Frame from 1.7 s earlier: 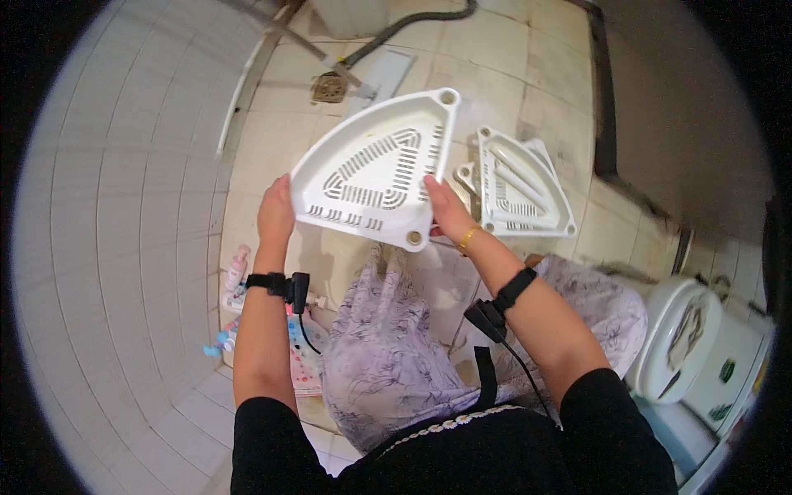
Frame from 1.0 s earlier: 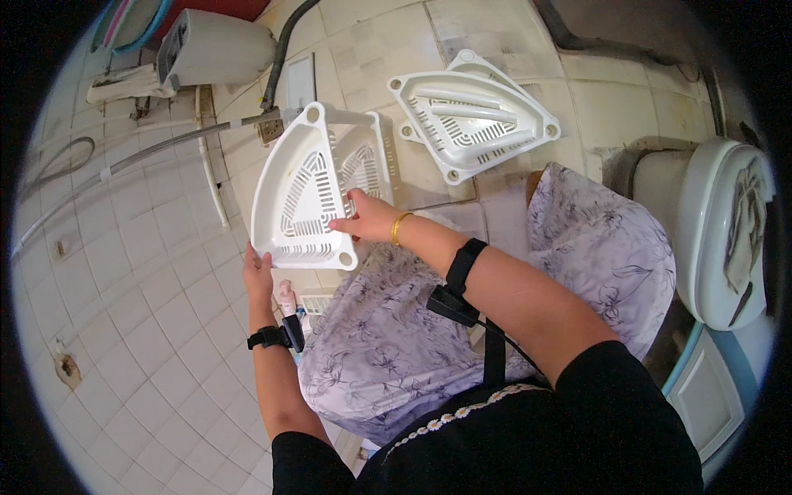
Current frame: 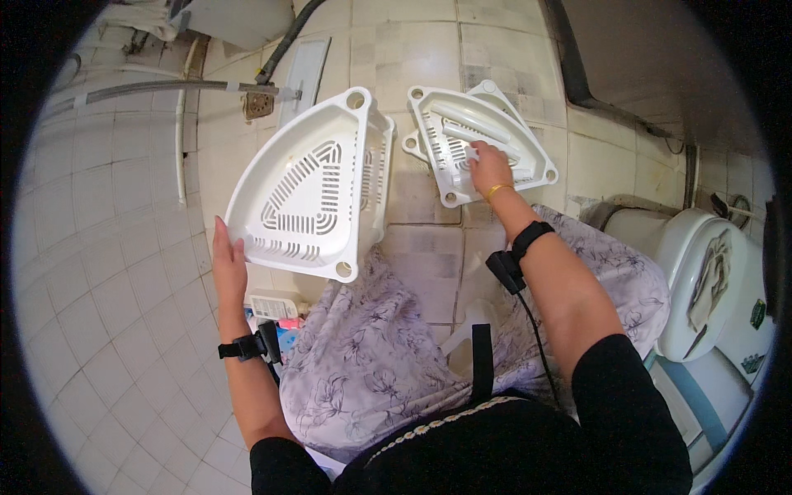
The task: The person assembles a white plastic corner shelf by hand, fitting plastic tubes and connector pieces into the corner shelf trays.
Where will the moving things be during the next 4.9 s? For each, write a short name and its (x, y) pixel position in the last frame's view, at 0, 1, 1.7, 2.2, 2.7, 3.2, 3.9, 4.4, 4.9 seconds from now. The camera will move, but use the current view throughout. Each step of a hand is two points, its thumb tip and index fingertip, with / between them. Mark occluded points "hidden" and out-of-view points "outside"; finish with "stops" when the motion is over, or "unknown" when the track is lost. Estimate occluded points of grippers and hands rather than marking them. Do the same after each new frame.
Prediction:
white plastic tube: (468, 150) (451, 157) (368, 213) (290, 197) (260, 193) (258, 201) (205, 250) (199, 286) (253, 278)
white plastic tube: (470, 120) (470, 120) (470, 120) (470, 120) (470, 120) (461, 135) (374, 78) (203, 248) (268, 253)
white plastic tube: (474, 136) (474, 136) (474, 136) (474, 136) (474, 136) (461, 149) (379, 133) (304, 268) (302, 283)
left hand: (234, 251)/(216, 228) (232, 257)/(213, 231) (326, 286)/(314, 230) (263, 254)/(254, 215) (240, 252)/(230, 219) (240, 257)/(229, 227) (208, 303)/(196, 280) (220, 337)/(195, 313) (242, 300)/(222, 285)
right hand: (469, 171)/(468, 154) (464, 177)/(450, 161) (335, 265)/(303, 263) (461, 207)/(455, 177) (471, 167)/(469, 135) (484, 175)/(485, 155) (377, 181)/(396, 120) (281, 275)/(294, 270) (279, 269)/(284, 292)

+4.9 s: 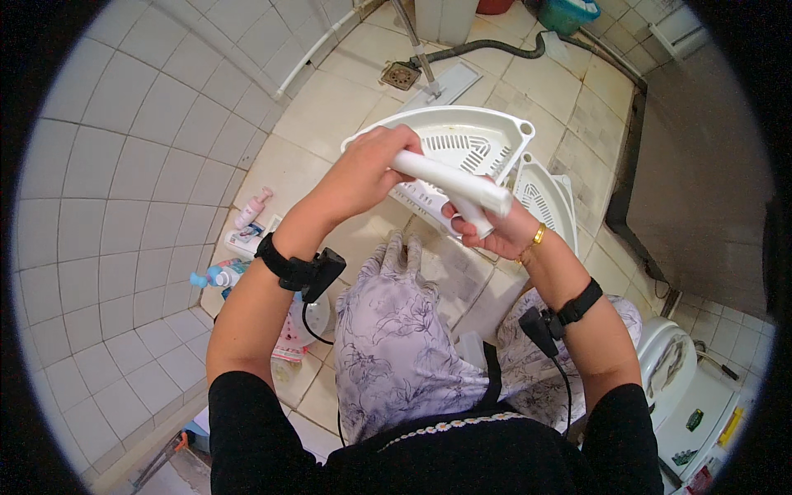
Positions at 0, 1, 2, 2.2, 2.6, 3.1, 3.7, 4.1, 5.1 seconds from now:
white triangular slotted tray: (542, 202) (542, 202) (542, 202) (542, 202) (542, 202) (539, 224) (573, 193) (629, 267) (606, 367)
white plastic tube: (445, 177) (424, 129) (375, 146) (372, 138) (361, 151) (374, 133) (434, 166) (611, 404) (698, 432)
white plastic tube: (452, 173) (425, 152) stops
white plastic tube: (468, 208) (462, 163) stops
left hand: (405, 188)/(413, 163) (410, 172)/(401, 158) (363, 195)/(355, 175) (363, 195)/(351, 173) (364, 218)/(347, 189) (362, 185)/(358, 174) (375, 294)/(377, 245) (537, 462)/(533, 417) (617, 466)/(627, 446)
right hand: (459, 187)/(439, 207) (453, 189)/(455, 179) (503, 244)/(513, 234) (497, 248)/(507, 238) (493, 263)/(503, 258) (501, 261)/(504, 254) (565, 235)/(569, 230) (610, 321)/(613, 305) (574, 399)/(587, 375)

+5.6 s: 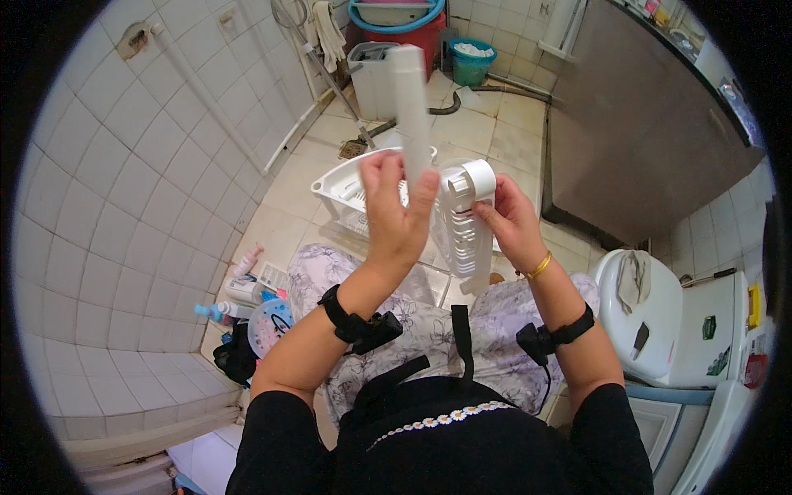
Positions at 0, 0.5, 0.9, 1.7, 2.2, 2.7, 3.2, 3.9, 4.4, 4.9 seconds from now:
white triangular slotted tray: (464, 225) (478, 228) (484, 234) (480, 236) (499, 209) (506, 203) (500, 180) (512, 196) (519, 167) (514, 178)
white plastic tube: (413, 121) (402, 206) (426, 233) (423, 242) (445, 206) (456, 204) (459, 211) (459, 198) (474, 195) (485, 213)
left hand: (432, 183)/(409, 171) (451, 214)/(430, 182) (472, 233)/(457, 199) (477, 232)/(464, 199) (434, 215)/(445, 184) (440, 240)/(427, 210) (447, 248)/(437, 236) (447, 230)/(435, 208) (461, 231)/(464, 201) (468, 249)/(472, 238)
right hand: (470, 217)/(469, 195) (498, 201)/(494, 185) (508, 198)/(501, 180) (503, 204)/(493, 185) (526, 189)/(519, 176) (514, 194)/(508, 181) (513, 201)/(507, 190) (519, 192)/(512, 179) (538, 185)/(534, 171) (544, 190)/(533, 190)

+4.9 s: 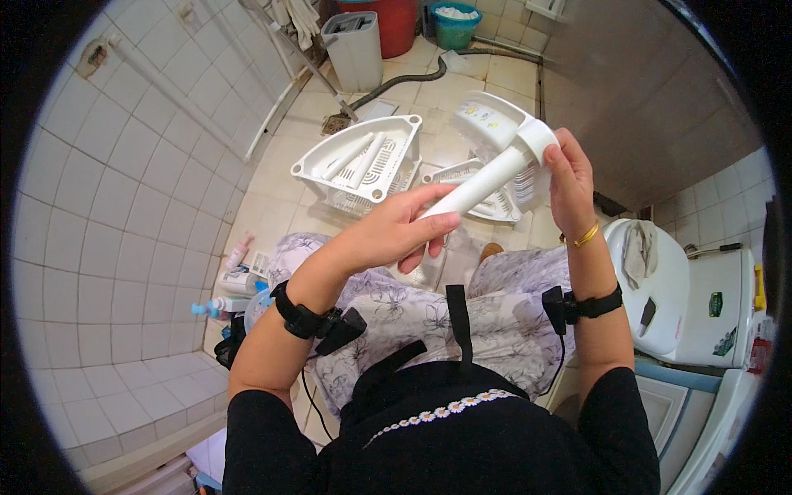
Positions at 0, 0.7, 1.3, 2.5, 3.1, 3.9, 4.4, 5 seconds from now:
white triangular slotted tray: (505, 146) (509, 170) (484, 154) (502, 140) (521, 144) (540, 136) (544, 137) (531, 128)
white plastic tube: (473, 189) (448, 176) (403, 127) (479, 63) (506, 63) (546, 32) (536, 26) (461, 9)
white plastic tube: (366, 160) (366, 160) hidden (373, 154) (410, 115) (457, 148) (453, 161) (442, 206)
left hand: (455, 234)/(459, 219) (426, 214)/(424, 176) (392, 161)/(389, 124) (355, 191)/(368, 182) (400, 164)/(408, 147) (479, 207)/(461, 175) (443, 216)/(465, 181) (454, 246)/(458, 220)
right hand: (542, 159)/(528, 159) (515, 166)/(508, 160) (497, 199)/(493, 180) (512, 150)/(512, 145) (522, 150)/(525, 145) (558, 151)/(558, 141) (561, 149)/(561, 139) (544, 146)/(542, 131)

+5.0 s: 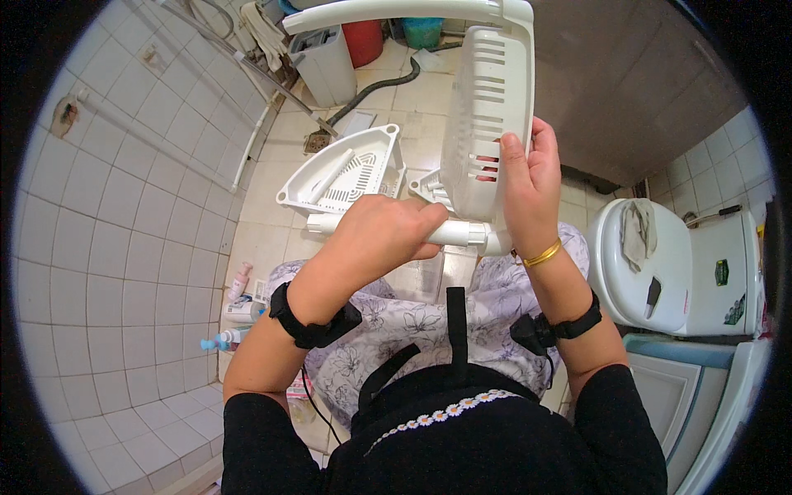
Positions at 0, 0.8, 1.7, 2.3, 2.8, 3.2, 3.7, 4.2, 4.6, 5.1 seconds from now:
white triangular slotted tray: (489, 124) (481, 134) (479, 133) (478, 129) (468, 132) (469, 135) (435, 127) (422, 118) (489, 105) (501, 98)
white plastic tube: (390, 10) (389, 31) (390, 37) (387, 31) (375, 37) (380, 42) (354, 65) (343, 55) (391, 44) (444, 37)
white plastic tube: (396, 228) (398, 229) (392, 233) (383, 234) (379, 235) (381, 236) (345, 192) (317, 128) (404, 38) (470, 21)
left hand: (426, 261)/(425, 235) (429, 242)/(432, 234) (441, 257)/(447, 240) (434, 245)/(428, 240) (426, 262)/(412, 242) (414, 248)/(408, 242) (401, 222)/(378, 191) (367, 155)/(343, 116) (331, 138)/(325, 137) (323, 197)/(331, 192)
right hand: (505, 142)/(503, 125) (497, 143)/(495, 131) (488, 149)/(489, 136) (486, 141)/(489, 130) (472, 147)/(476, 133) (473, 148)/(478, 134) (452, 224)/(448, 176) (450, 218)/(448, 202) (467, 176)/(469, 171) (472, 159)/(473, 155)

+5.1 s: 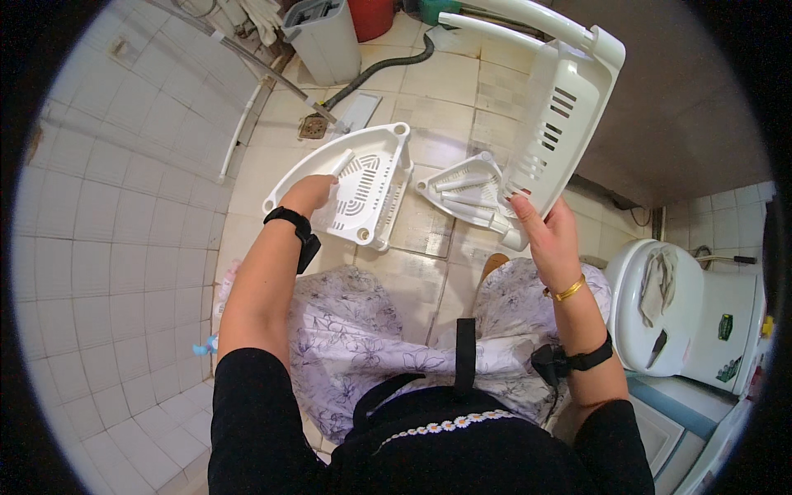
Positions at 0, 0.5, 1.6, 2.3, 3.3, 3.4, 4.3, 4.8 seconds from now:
white triangular slotted tray: (559, 130) (577, 143) (601, 188) (596, 215) (480, 195) (453, 206) (343, 105) (264, 103)
white plastic tube: (493, 30) (508, 53) (461, 46) (432, 46) (336, 158) (343, 235) (385, 152) (395, 134)
white plastic tube: (338, 167) (358, 168) (432, 301) (426, 338) (390, 305) (376, 286) (256, 226) (206, 208)
white plastic tube: (532, 15) (570, 26) outside outside (197, 83) (191, 119) hidden hidden
left hand: (321, 202)/(330, 195) (354, 201)/(355, 198) (420, 335)/(428, 316) (438, 365)/(433, 367) (412, 327)/(412, 316) (386, 309)/(376, 297) (277, 225)/(257, 200) (210, 209)/(207, 211)
right hand: (510, 209)/(510, 197) (533, 209)/(525, 196) (558, 304)/(545, 279) (584, 330)/(552, 308) (489, 342)/(504, 314) (433, 367)/(467, 317) (274, 327)/(249, 259) (432, 132)/(461, 94)

